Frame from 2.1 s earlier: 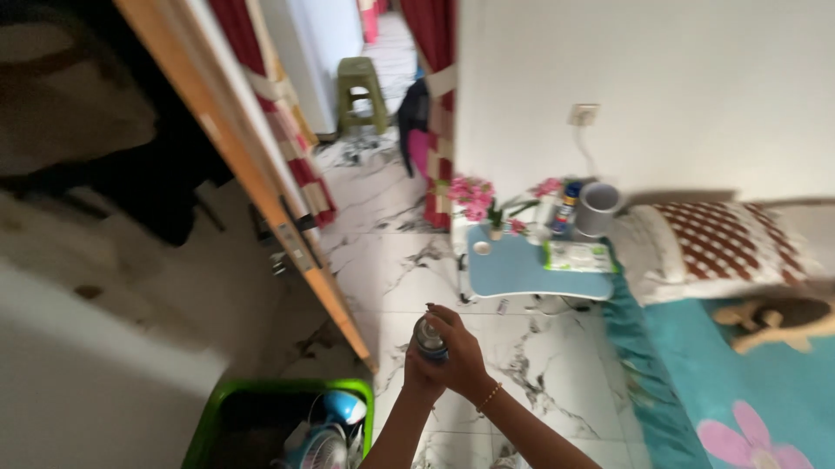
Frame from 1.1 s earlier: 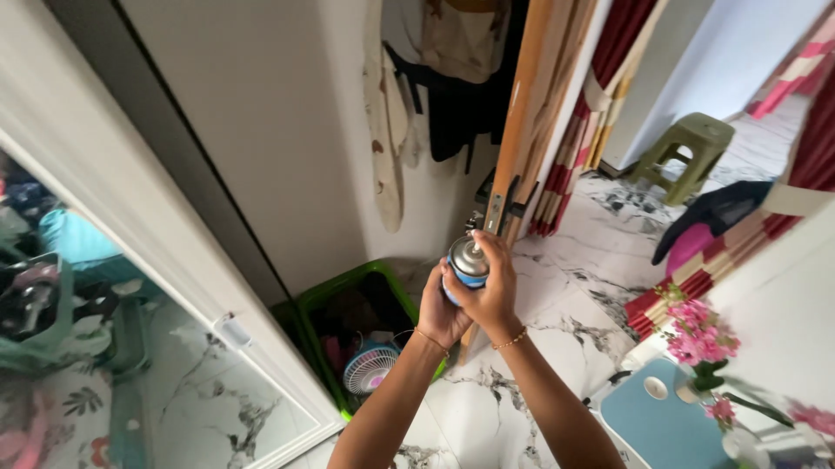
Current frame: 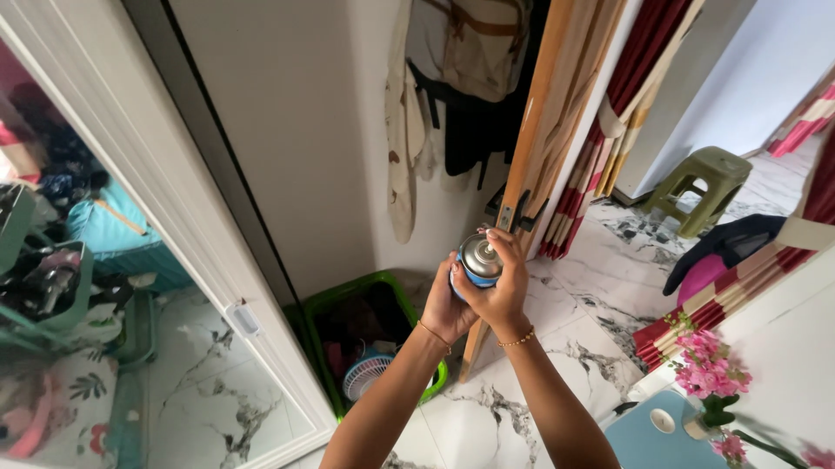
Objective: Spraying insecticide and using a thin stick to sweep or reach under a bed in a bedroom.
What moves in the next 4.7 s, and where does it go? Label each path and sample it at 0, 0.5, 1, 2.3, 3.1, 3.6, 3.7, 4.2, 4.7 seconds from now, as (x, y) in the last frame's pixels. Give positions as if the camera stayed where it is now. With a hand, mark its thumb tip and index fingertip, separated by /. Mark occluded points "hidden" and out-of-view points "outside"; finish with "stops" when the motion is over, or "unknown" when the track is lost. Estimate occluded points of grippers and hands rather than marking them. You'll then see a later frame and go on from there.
blue aerosol spray can: (478, 263) (456, 221) (401, 244) outside outside outside outside outside outside
left hand: (453, 251)/(480, 252) (434, 213)/(460, 209) (379, 237)/(402, 227) outside/(208, 457) outside outside/(227, 452) outside/(229, 452) outside/(243, 457) outside
right hand: (455, 263)/(492, 233) (435, 223)/(468, 187) (382, 250)/(406, 208) outside outside outside/(206, 449) outside/(209, 451) outside/(215, 452) outside

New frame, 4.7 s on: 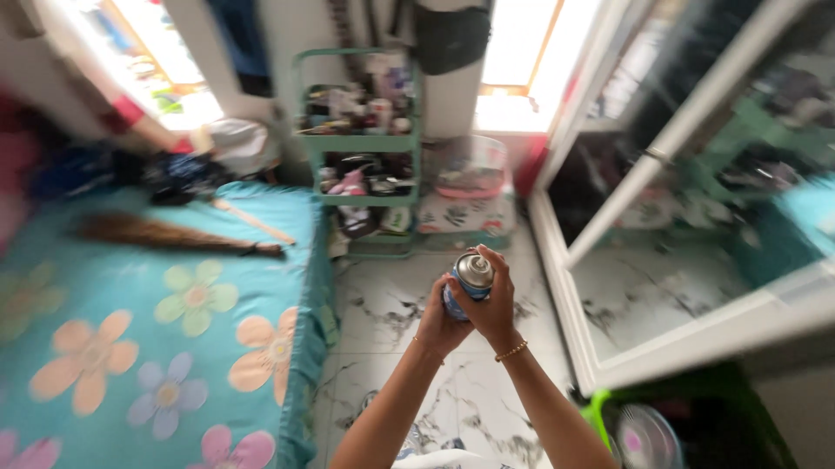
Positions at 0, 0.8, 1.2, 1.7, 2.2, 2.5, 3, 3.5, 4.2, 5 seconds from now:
blue aerosol spray can: (468, 283) (284, 251) (246, 233) (268, 146) (301, 92) (294, 92) (287, 102) (286, 105) (286, 112) (287, 156)
left hand: (447, 273)/(472, 272) (265, 255)/(285, 238) (225, 245)/(253, 229) (238, 192)/(276, 179) (261, 133)/(292, 119) (264, 136)/(290, 124) (265, 136)/(290, 129) (261, 141)/(287, 131) (261, 147)/(286, 135) (272, 189)/(294, 180)
right hand: (451, 281)/(480, 248) (267, 256)/(274, 215) (227, 235)/(233, 195) (249, 152)/(260, 110) (285, 93)/(300, 52) (277, 96)/(290, 55) (269, 105)/(279, 65) (267, 107)/(279, 70) (268, 115)/(280, 77) (270, 167)/(277, 128)

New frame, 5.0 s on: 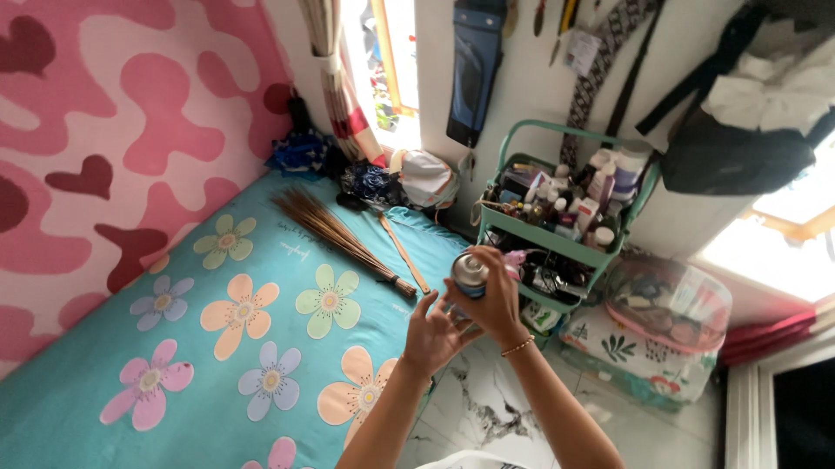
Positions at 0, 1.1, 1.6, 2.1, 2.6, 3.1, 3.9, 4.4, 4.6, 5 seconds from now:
blue aerosol spray can: (467, 281) (540, 384) (559, 380) (562, 321) (604, 243) (612, 206) (590, 106) (599, 99) stops
left hand: (436, 292)/(462, 284) (473, 373)/(499, 375) (480, 365)/(504, 366) (477, 323)/(497, 323) (515, 260)/(532, 257) (521, 219)/(536, 217) (533, 125)/(548, 126) (597, 157)/(603, 155) (589, 161)/(588, 158) (594, 156)/(592, 147)
right hand: (445, 283)/(471, 251) (520, 378)/(556, 357) (539, 376)/(578, 358) (545, 316)/(579, 298) (589, 241)/(621, 222) (600, 203)/(629, 187) (580, 103)/(605, 91) (590, 97)/(617, 84) (590, 97)/(615, 84) (584, 96)/(606, 83)

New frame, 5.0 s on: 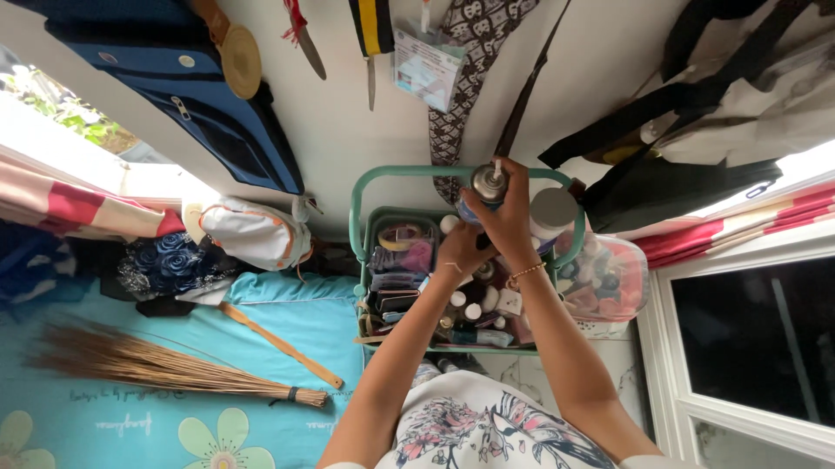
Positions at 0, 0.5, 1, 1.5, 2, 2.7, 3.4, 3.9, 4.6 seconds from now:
blue aerosol spray can: (484, 190) (486, 193) (452, 202) (444, 219) (441, 219) (443, 238) stops
left hand: (500, 249)/(489, 226) (473, 242)/(465, 225) (429, 254)/(426, 244) (421, 256)/(411, 247) (425, 257)/(411, 252) (437, 263)/(427, 240) (437, 257)/(436, 241) stops
right hand: (464, 193)/(495, 158) (469, 190)/(499, 165) (434, 199)/(460, 177) (428, 219)/(453, 197) (423, 217)/(452, 201) (447, 241)/(446, 228) (453, 238)/(449, 218) (453, 248)/(448, 230) (452, 249)/(447, 230)

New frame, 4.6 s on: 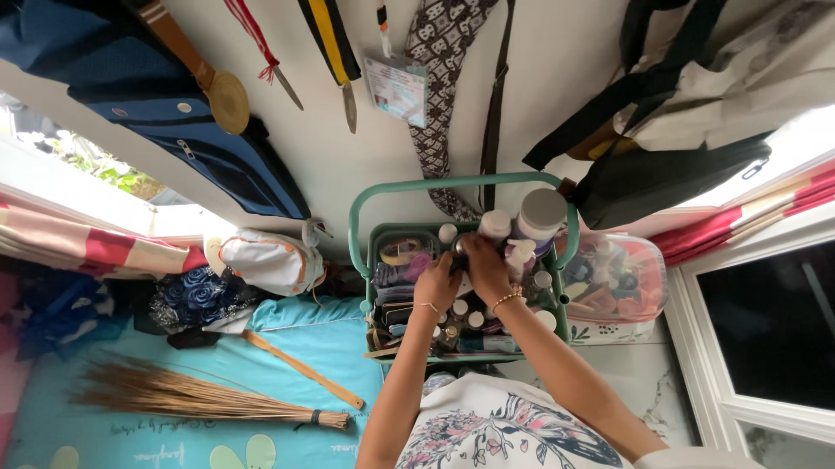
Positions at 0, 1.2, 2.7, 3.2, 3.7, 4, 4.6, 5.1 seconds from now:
left hand: (458, 271)/(453, 254) (456, 266)/(447, 242) (642, 384)/(657, 364) outside outside outside outside outside
right hand: (468, 261)/(462, 242) (477, 269)/(466, 240) (752, 388)/(747, 370) (588, 440)/(577, 430) outside outside outside outside

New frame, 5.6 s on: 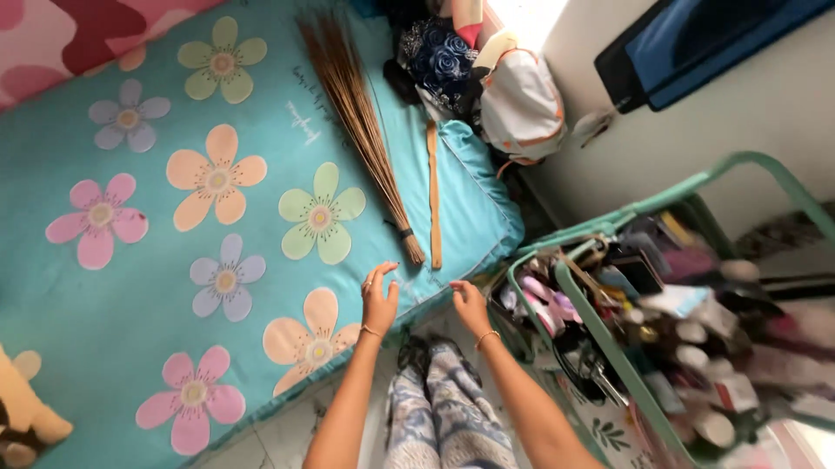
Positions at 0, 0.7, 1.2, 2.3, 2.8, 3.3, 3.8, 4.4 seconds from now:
thin flat wooden stick: (434, 195) (436, 191) (470, 198) (412, 417) (478, 437) (494, 459) (478, 448) (421, 350)
left hand: (393, 281)/(395, 265) (394, 261)/(401, 250) (370, 274)/(374, 257) outside/(437, 468) outside outside outside (387, 463)/(373, 443)
right hand: (456, 291)/(452, 282) (430, 261)/(446, 244) (493, 235)/(490, 235) outside outside outside outside (431, 383)/(428, 369)

